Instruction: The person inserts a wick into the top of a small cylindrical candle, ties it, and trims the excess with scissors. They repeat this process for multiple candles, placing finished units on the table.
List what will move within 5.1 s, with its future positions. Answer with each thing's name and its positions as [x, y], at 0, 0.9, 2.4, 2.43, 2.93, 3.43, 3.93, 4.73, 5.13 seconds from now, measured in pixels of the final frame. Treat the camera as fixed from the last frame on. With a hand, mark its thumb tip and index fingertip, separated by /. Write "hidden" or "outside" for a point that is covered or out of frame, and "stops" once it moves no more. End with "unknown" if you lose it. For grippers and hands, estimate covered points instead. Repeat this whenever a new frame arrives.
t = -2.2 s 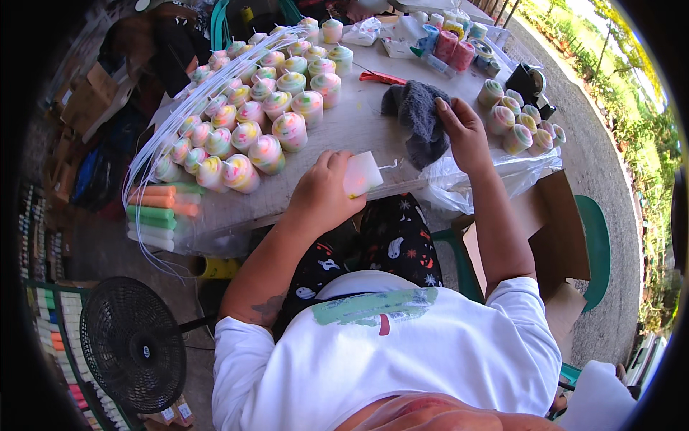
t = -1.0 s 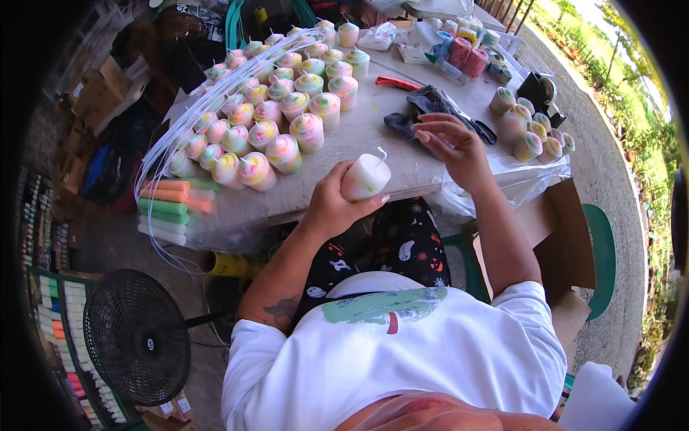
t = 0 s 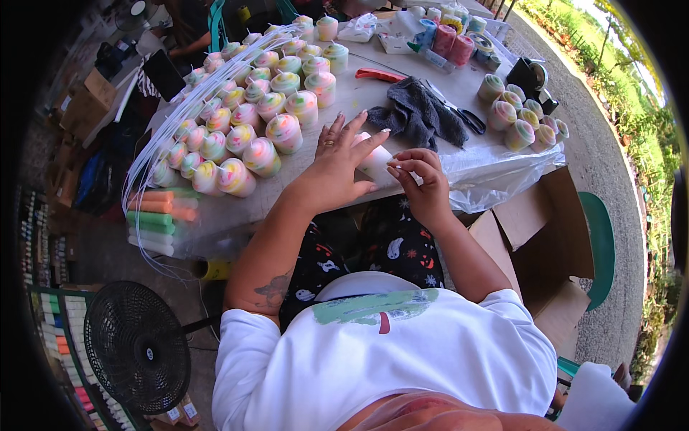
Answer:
pink and yellow swirled candle: [371, 158] [367, 147] [364, 134] stops
white wick string: [390, 167] [302, 199] [284, 158] [284, 158] [283, 158] [286, 163] [289, 159] stops
left hand: [368, 172]/[384, 135] [383, 159]/[383, 157] [388, 163]/[394, 162] [388, 163]/[394, 162] [391, 166]/[389, 161] [385, 159]/[385, 159] stops
right hand: [395, 172]/[393, 166] [387, 168]/[386, 158] [402, 168]/[399, 163] [401, 168]/[400, 162] [408, 164]/[409, 160] [396, 168]/[392, 169] [396, 167]/[393, 163] [393, 171]/[395, 162] [397, 171]/[390, 168]

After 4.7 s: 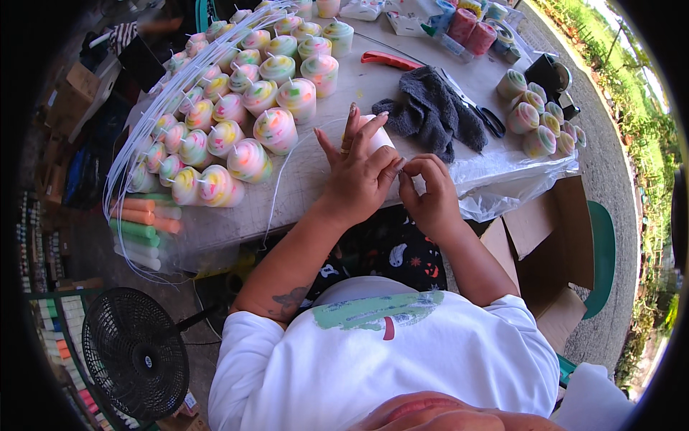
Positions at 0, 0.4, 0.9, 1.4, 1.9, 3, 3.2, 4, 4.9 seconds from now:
pink and yellow swirled candle: [375, 134] [375, 134] [375, 134] [375, 134] [375, 134] [388, 191] [379, 213] [360, 195] [361, 186]
dark gray cloth: [432, 111] [432, 111] [432, 111] [432, 111] [432, 111] [432, 111] [432, 111] [422, 108] [408, 111]
white wick string: [285, 162] [285, 162] [285, 163] [285, 164] [286, 162] [347, 262] [358, 270] [359, 252] hidden
left hand: [397, 164]/[391, 161] [395, 163]/[389, 160] [394, 164]/[390, 162] [395, 161]/[388, 158] [393, 162]/[388, 161] [401, 206]/[395, 148] [397, 230]/[381, 173] [389, 222]/[357, 161] [381, 220]/[365, 166]
right hand: [403, 178]/[406, 169] [408, 179]/[400, 174] [404, 176]/[401, 173] [416, 176]/[418, 168] [407, 177]/[405, 168] [378, 208]/[376, 175] [367, 219]/[363, 195] [445, 111]/[453, 98] [474, 131]/[485, 120]

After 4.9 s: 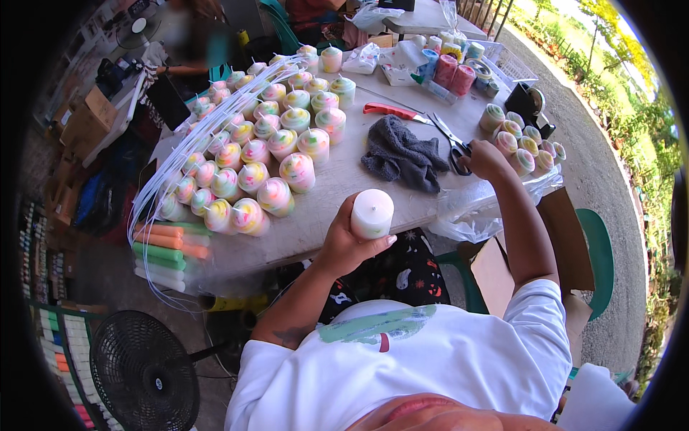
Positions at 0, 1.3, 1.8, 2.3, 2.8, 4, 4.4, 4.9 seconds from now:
pink and yellow swirled candle: [371, 213] [381, 217] [372, 216] [340, 190] [354, 176] stops
black-handled scissors: [456, 145] [532, 241] [454, 226] [465, 211] [394, 251] [467, 149] stops
white wick string: hidden hidden [368, 270] [341, 249] [294, 243] [329, 264] [385, 235] [480, 256]
left hand: [389, 241]/[374, 198] [390, 235]/[373, 198] [389, 235]/[374, 198] [342, 219]/[322, 180] [335, 168]/[333, 158] [333, 205]/[335, 209] [370, 247]/[377, 244] [330, 281]/[333, 277]
right hand: [464, 164]/[473, 154] [475, 241]/[502, 195] [457, 242]/[474, 189] [451, 223]/[441, 191] [408, 259]/[370, 252] [395, 189]/[392, 169] [446, 196]/[437, 195] [602, 230]/[599, 225]

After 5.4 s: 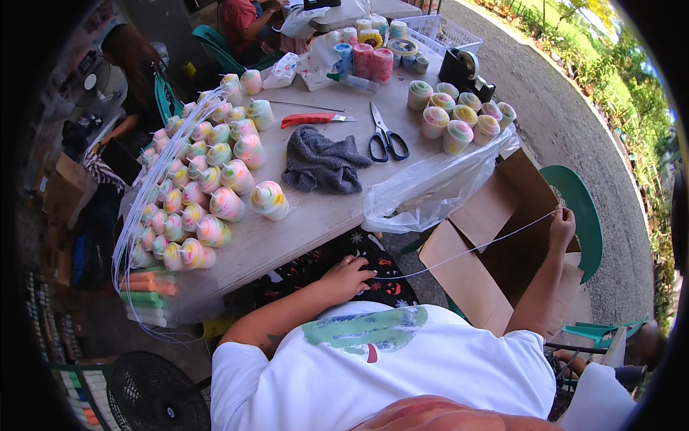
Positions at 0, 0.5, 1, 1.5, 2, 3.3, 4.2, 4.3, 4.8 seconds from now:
green and yellow swirled candle: [419, 95] [419, 95] [419, 95] [412, 98] [308, 216] [256, 239] [263, 246] [279, 246] [282, 242]
white wick string: [472, 250] [473, 251] [467, 246] [456, 240] [378, 283] [388, 257] [420, 232] [426, 231] [417, 203]
left hand: [367, 286]/[372, 274] [362, 283]/[359, 275] [417, 104]/[416, 71] [413, 113]/[411, 75] [317, 226]/[299, 189] [227, 227]/[262, 218] [235, 234]/[268, 227] [247, 232]/[281, 228] [255, 231]/[282, 224]
right hand: [559, 205]/[556, 211] [565, 190]/[562, 186] [541, 195]/[541, 187] [528, 188]/[528, 179] [356, 232]/[347, 222] [333, 152]/[331, 147] [363, 294]/[356, 283] [371, 290]/[366, 281] [356, 271]/[350, 266]

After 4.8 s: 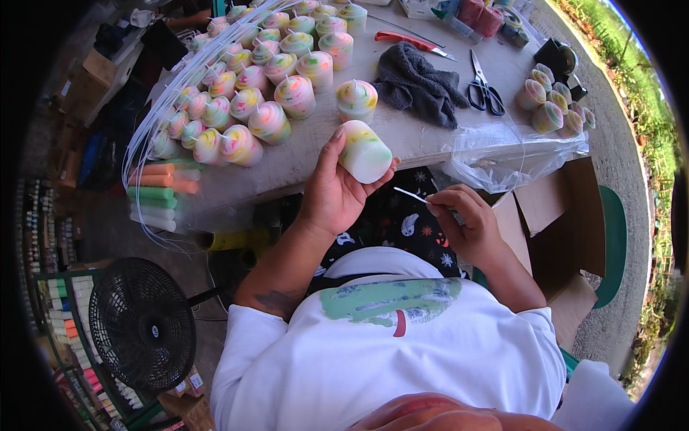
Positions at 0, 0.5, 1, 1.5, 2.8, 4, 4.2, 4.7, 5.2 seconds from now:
green and yellow swirled candle: [363, 152] [352, 154] [362, 164] [347, 149] [366, 159] [419, 171] [441, 165] [469, 167] [425, 87]
white wick string: [519, 162] [523, 172] [524, 172] [523, 172] [517, 171] [291, 178] [320, 183] [421, 104] [431, 143]
left hand: [334, 130]/[366, 133] [371, 170]/[344, 125] [367, 181]/[362, 136] [331, 144]/[346, 122] [346, 156]/[357, 135] [158, 181]/[175, 153] [212, 167]/[232, 158] [444, 35]/[444, 39] [431, 129]/[438, 77]
right hand: [431, 211]/[429, 203] [446, 191]/[447, 181] [444, 194]/[444, 183] [438, 198]/[439, 188] [419, 192]/[422, 181] [427, 187]/[426, 149] [432, 190]/[446, 146] [460, 179]/[455, 156] [444, 85]/[423, 91]

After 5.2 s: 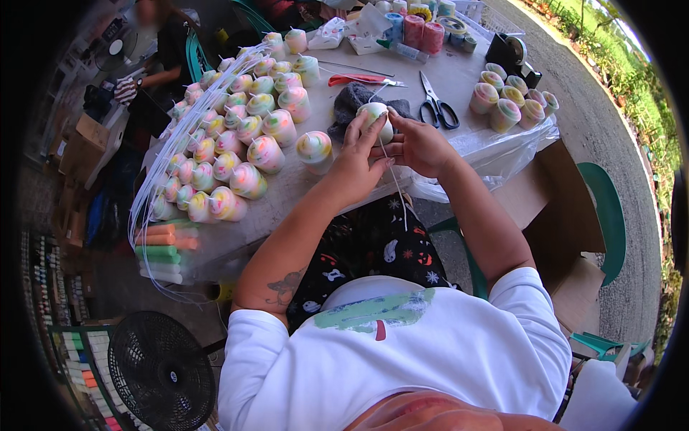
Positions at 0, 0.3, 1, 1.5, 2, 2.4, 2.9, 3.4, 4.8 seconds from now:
green and yellow swirled candle: [375, 123] [388, 123] [386, 125] [386, 125] [389, 124] [387, 126] [385, 118] [389, 120] [309, 174]
white wick string: [392, 172] [411, 181] [409, 166] [404, 167] [405, 167] [402, 162] [371, 88] [391, 87] [285, 129]
left hand: [389, 159]/[384, 110] [394, 156]/[398, 115] [407, 204]/[403, 190] [407, 200]/[404, 196] [393, 126]/[379, 116] [391, 102]/[376, 99] [355, 53]/[347, 56] [387, 95]/[371, 97] [277, 143]/[302, 131]
right hand: [392, 116]/[378, 126] [426, 183]/[416, 168] [428, 199]/[422, 189] [416, 209]/[413, 193] [420, 204]/[420, 194] [425, 192]/[427, 183] [408, 155]/[411, 148] [404, 146]/[405, 141] [366, 177]/[354, 164]

